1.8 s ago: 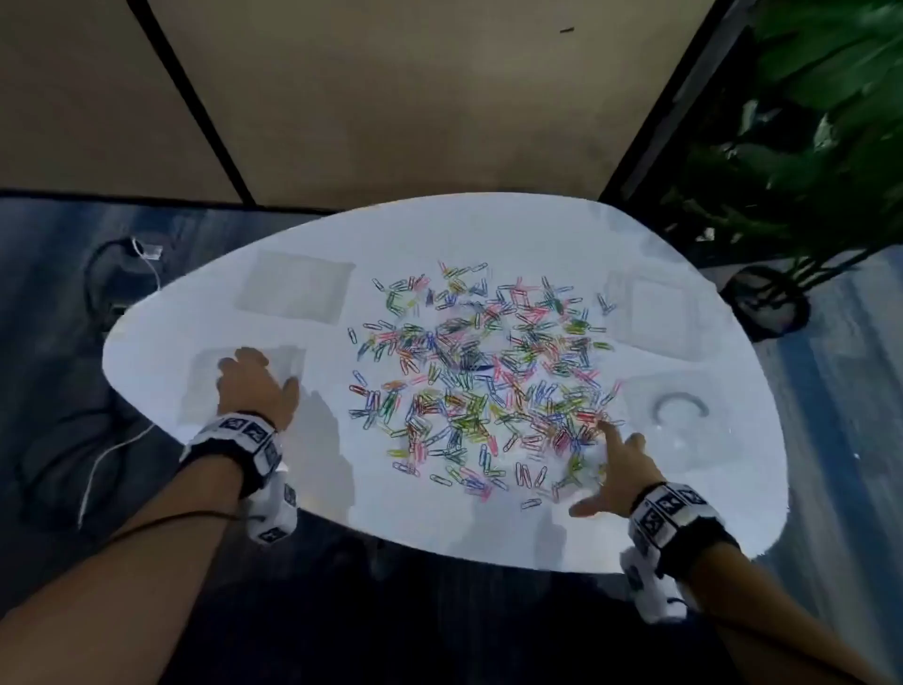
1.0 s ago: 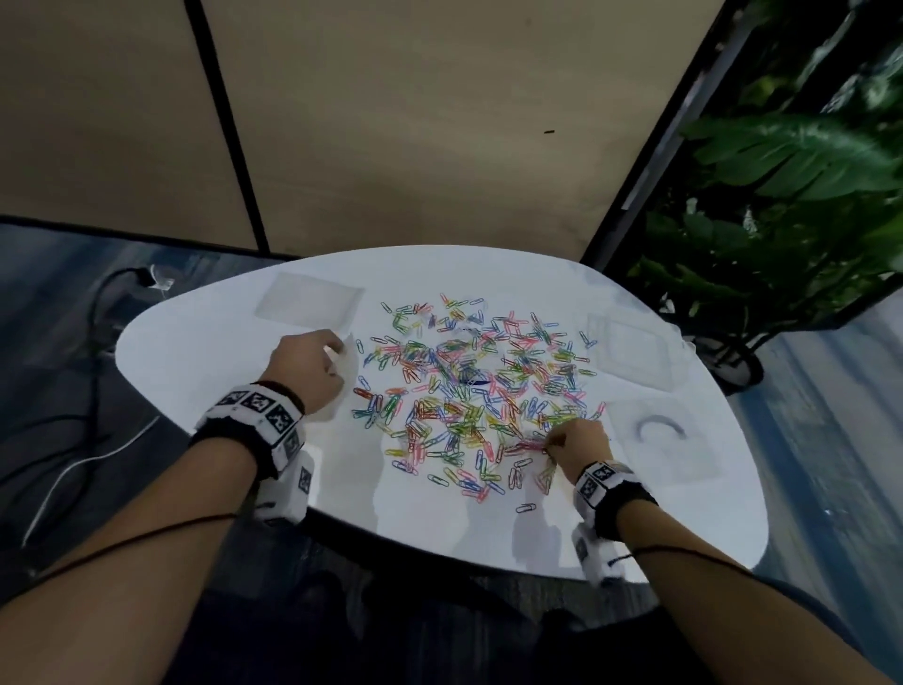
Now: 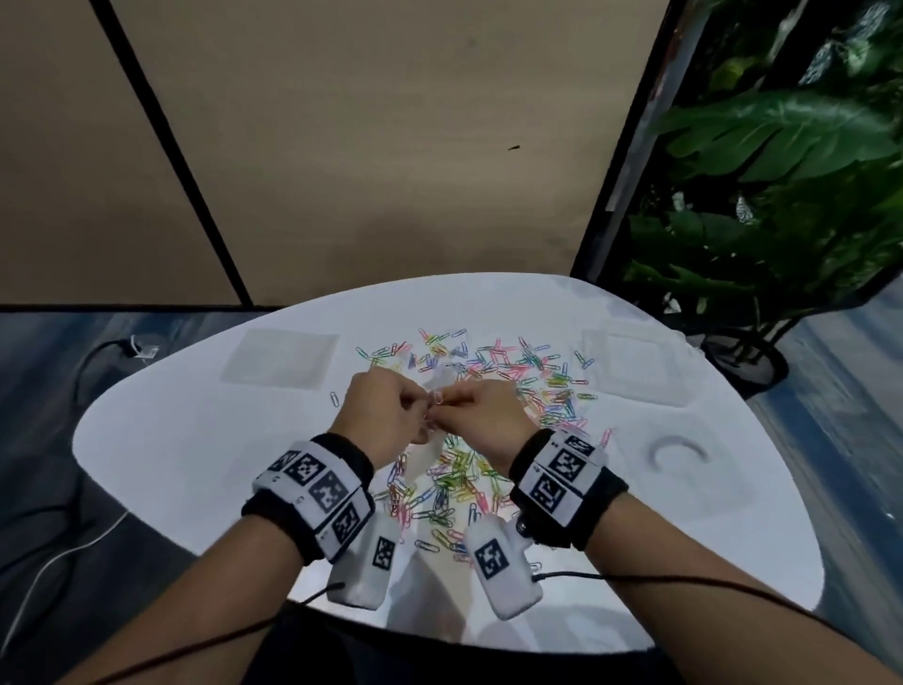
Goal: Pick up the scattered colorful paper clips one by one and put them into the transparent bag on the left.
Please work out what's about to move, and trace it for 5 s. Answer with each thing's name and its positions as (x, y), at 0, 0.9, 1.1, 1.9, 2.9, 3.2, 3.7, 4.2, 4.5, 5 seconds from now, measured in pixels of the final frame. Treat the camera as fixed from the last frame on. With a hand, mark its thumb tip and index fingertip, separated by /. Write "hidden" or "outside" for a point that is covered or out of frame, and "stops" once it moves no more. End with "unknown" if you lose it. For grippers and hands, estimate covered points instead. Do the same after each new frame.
transparent plastic bag: (423, 441) (422, 427) (428, 432) (443, 451) (448, 446) (428, 445) (420, 446) (437, 450) (434, 472) (439, 474)
pinch of colorful paper clips: hidden hidden (560, 457) (452, 411) hidden hidden hidden hidden hidden hidden
pinch of colorful paper clips: hidden hidden hidden hidden hidden hidden (529, 471) (458, 405) (450, 418) hidden
left hand: (414, 401)/(430, 414) (404, 396)/(408, 415) (404, 399)/(402, 420) (426, 402)/(429, 435) (421, 403)/(426, 428) (406, 408)/(414, 436) (404, 404)/(420, 423) (424, 404)/(441, 417) (428, 407)/(444, 429) (425, 406)/(442, 420)
right hand: (432, 413)/(425, 409) (588, 487)/(575, 424) (581, 462)/(561, 448) (457, 415)/(450, 414) (493, 420)/(478, 418) (566, 555)/(571, 462) (529, 480)/(534, 487) (466, 408)/(458, 404) (457, 425)/(464, 442) (455, 431)/(443, 419)

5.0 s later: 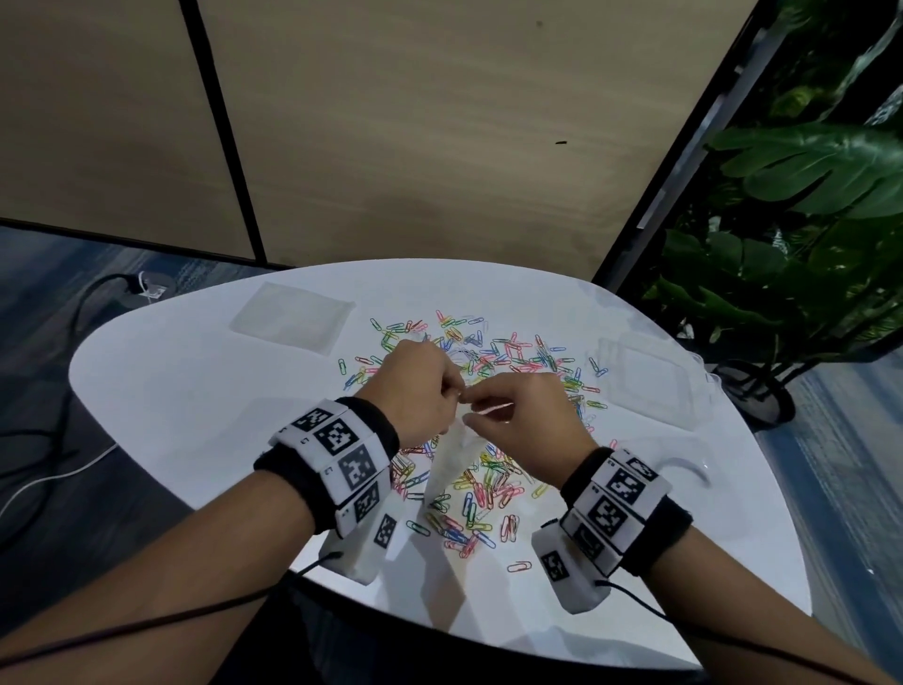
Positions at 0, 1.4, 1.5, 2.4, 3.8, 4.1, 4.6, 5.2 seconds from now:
transparent plastic bag: (451, 455) (417, 433) (424, 433) (426, 438) (399, 445) (417, 437) (420, 435) (385, 434)
pinch of colorful paper clips: hidden (495, 390) (486, 371) hidden hidden hidden hidden hidden
left hand: (446, 384)/(460, 402) (407, 376)/(421, 390) (411, 379)/(424, 397) (419, 378)/(439, 394) (396, 381)/(415, 396) (413, 381)/(429, 397) (408, 381)/(425, 389) (377, 381)/(391, 389)
right hand: (471, 415)/(461, 400) (498, 405)/(499, 398) (488, 386)/(483, 381) (466, 393)/(451, 387) (431, 406)/(424, 392) (471, 398)/(454, 388) (544, 548)/(558, 501) (465, 472)/(454, 470)

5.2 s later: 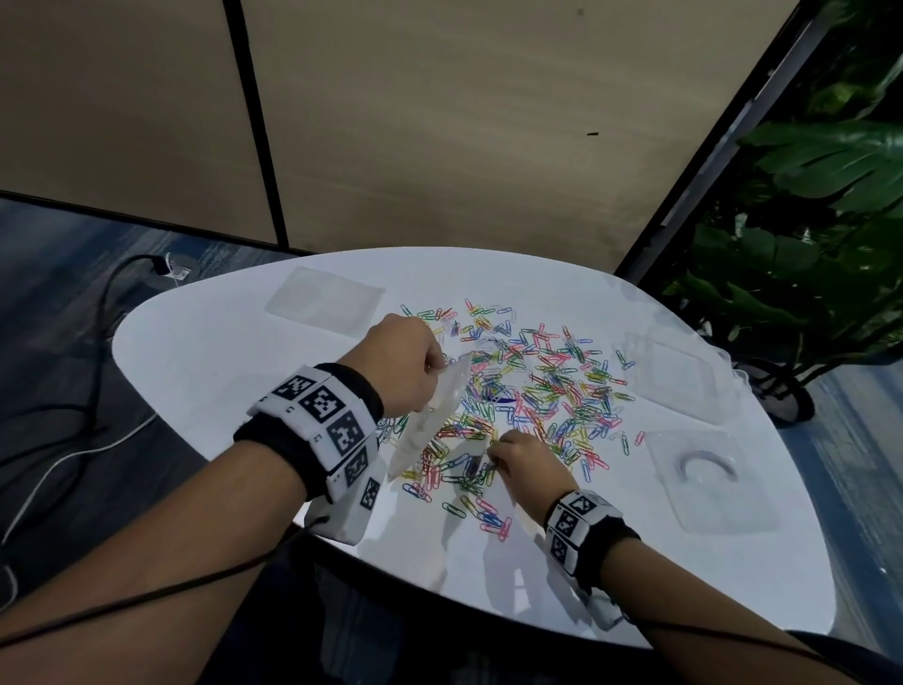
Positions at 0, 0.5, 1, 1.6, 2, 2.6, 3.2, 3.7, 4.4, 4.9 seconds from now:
transparent plastic bag: (433, 415) (443, 423) (438, 448) (395, 439) (354, 420) (363, 427) (381, 464) (379, 427) (335, 421) (350, 432)
pinch of colorful paper clips: (492, 451) (517, 356) (467, 385) hidden hidden hidden hidden hidden hidden hidden
pinch of colorful paper clips: hidden hidden hidden hidden (487, 483) (478, 430) (404, 414) hidden hidden hidden
pinch of colorful paper clips: hidden hidden hidden hidden hidden hidden hidden hidden (415, 450) (436, 389)
left hand: (427, 363)/(438, 372) (439, 369)/(450, 385) (449, 378)/(464, 391) (369, 382)/(389, 394) (335, 373)/(355, 384) (348, 379)/(371, 392) (372, 407)/(377, 427) (347, 380)/(361, 404) (311, 380)/(338, 399) (328, 389)/(346, 414)
right hand: (498, 457)/(487, 455) (523, 368)/(518, 359) (463, 398)/(454, 395) (472, 421)/(466, 401) (475, 510)/(482, 459) (480, 434)/(479, 436) (403, 422)/(398, 432) (437, 397)/(423, 388) (437, 478)/(416, 464) (436, 393)/(436, 392)

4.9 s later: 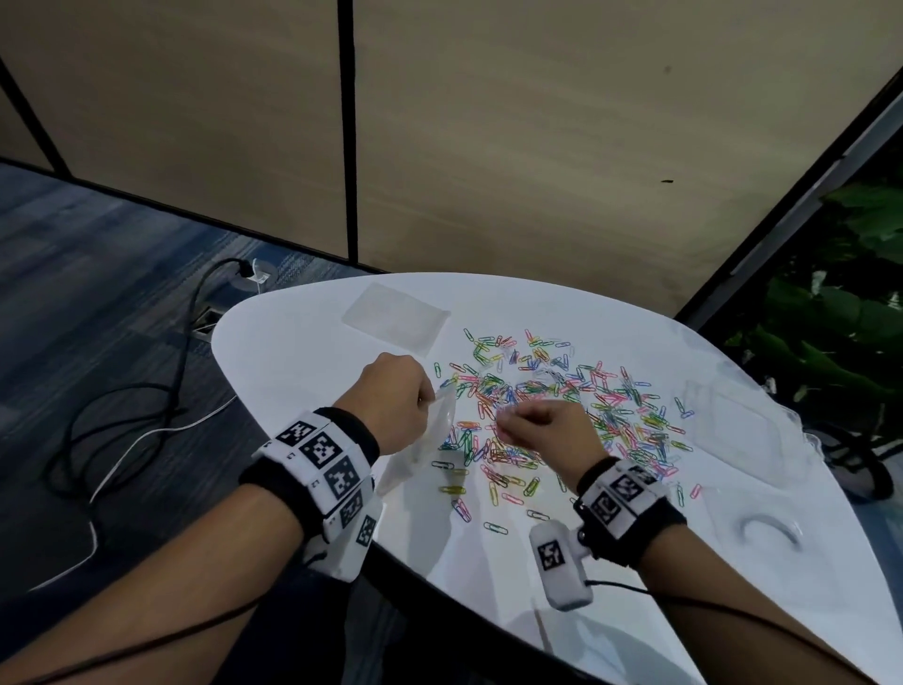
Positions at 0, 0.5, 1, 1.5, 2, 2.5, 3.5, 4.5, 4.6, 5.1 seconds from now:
transparent plastic bag: (423, 443) (426, 464) (415, 424) (346, 380) (346, 386) (370, 391) (419, 427) (423, 406) (427, 405) (452, 445)
pinch of colorful paper clips: (501, 414) (451, 426) hidden hidden hidden hidden hidden hidden hidden hidden
pinch of colorful paper clips: hidden hidden hidden hidden hidden hidden hidden (498, 445) (520, 424) (477, 400)
left hand: (407, 401)/(422, 426) (427, 408)/(437, 431) (395, 378)/(414, 393) (320, 335)/(341, 340) (323, 343)/(341, 348) (346, 359)/(368, 362) (415, 375)/(432, 389) (408, 379)/(425, 375) (414, 377)/(430, 376) (453, 394)/(463, 418)
right hand: (501, 417)/(500, 417) (442, 437)/(437, 424) (487, 439)/(487, 428) (453, 477)/(452, 460) (408, 428)/(405, 403) (455, 449)/(452, 449) (437, 395)/(425, 391) (503, 444)/(502, 449) (521, 428)/(518, 422) (475, 409)/(466, 412)

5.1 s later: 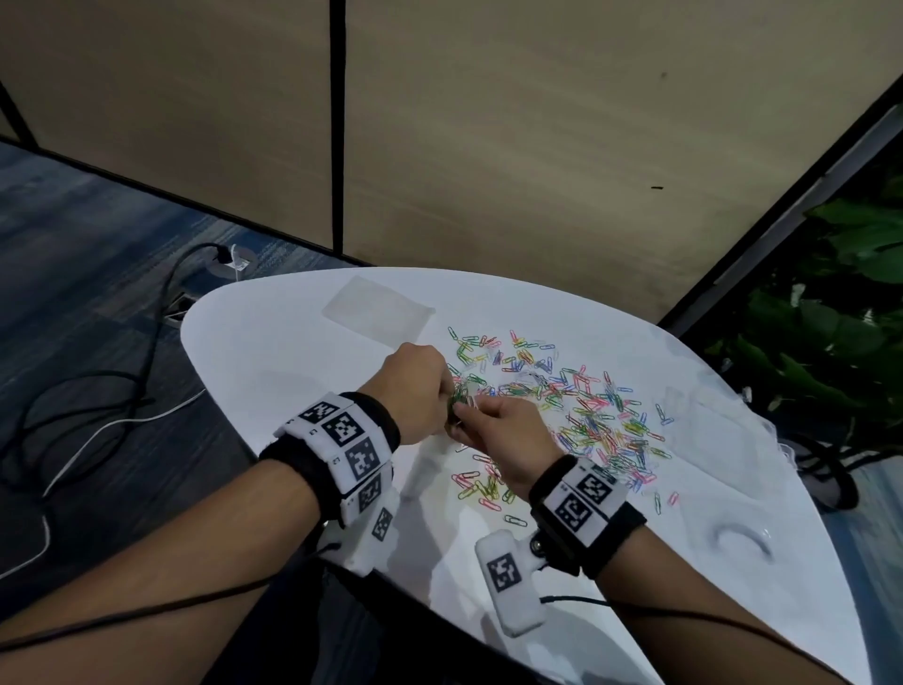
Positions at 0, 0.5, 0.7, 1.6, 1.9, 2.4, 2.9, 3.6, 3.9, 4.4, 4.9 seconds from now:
transparent plastic bag: (430, 449) (433, 448) (429, 450) (408, 423) (410, 423) (418, 427) (417, 454) (375, 419) (374, 418) (382, 418) (391, 440)
pinch of colorful paper clips: hidden hidden hidden (497, 473) (484, 459) (487, 376) (437, 416) hidden hidden hidden hidden
pinch of colorful paper clips: hidden hidden hidden hidden hidden hidden hidden (460, 437) (446, 427) (484, 431) (419, 398)
left hand: (433, 396)/(442, 421) (437, 392)/(454, 406) (430, 391)/(448, 401) (392, 385)/(414, 385) (396, 382)/(415, 382) (406, 385)/(426, 387) (418, 394)/(440, 412) (353, 372)/(376, 373) (354, 374)/(376, 376) (362, 381)/(385, 384) (397, 390)/(417, 398)
right hand: (456, 412)/(446, 415) (448, 411)/(450, 424) (449, 409)/(440, 418) (478, 488)/(495, 445) (494, 461)/(489, 466) (491, 384)/(485, 376) (447, 422)/(428, 429) (462, 457)/(460, 433) (449, 449)/(438, 428) (490, 432)/(485, 431) (419, 415)/(420, 401)

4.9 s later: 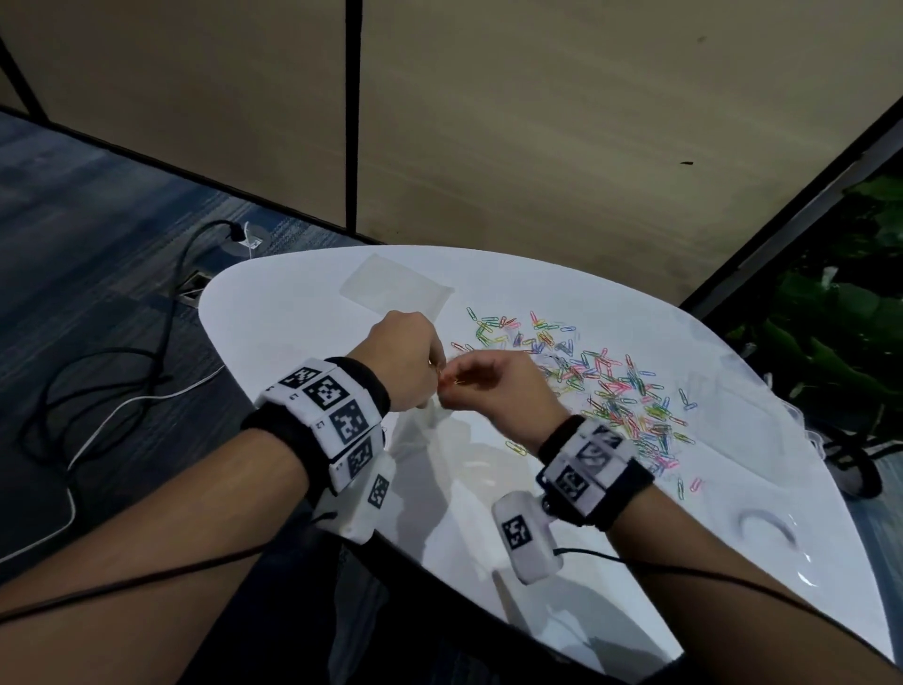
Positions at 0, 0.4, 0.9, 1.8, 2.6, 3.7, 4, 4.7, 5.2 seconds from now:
transparent plastic bag: (416, 421) (420, 427) (430, 408) (446, 423) (434, 392) (448, 412) (454, 420) (438, 429) (427, 403)
pinch of colorful paper clips: hidden hidden (527, 421) (465, 396) hidden hidden hidden hidden hidden
pinch of colorful paper clips: hidden hidden hidden hidden (515, 399) (471, 359) (479, 378) hidden hidden
left hand: (422, 369)/(442, 378) (426, 368)/(448, 383) (418, 365)/(436, 363) (446, 367)/(464, 378) (421, 355)/(438, 352) (456, 354)/(472, 356) (465, 364)/(481, 382) (451, 369)/(469, 380) (425, 355)/(430, 366)
right hand: (445, 395)/(445, 382) (450, 396)/(438, 391) (532, 437)/(524, 423) (473, 389)/(468, 384) (532, 410)/(521, 414) (470, 373)/(468, 357) (480, 388)/(470, 376) (474, 407)/(456, 402) (493, 444)/(516, 398)

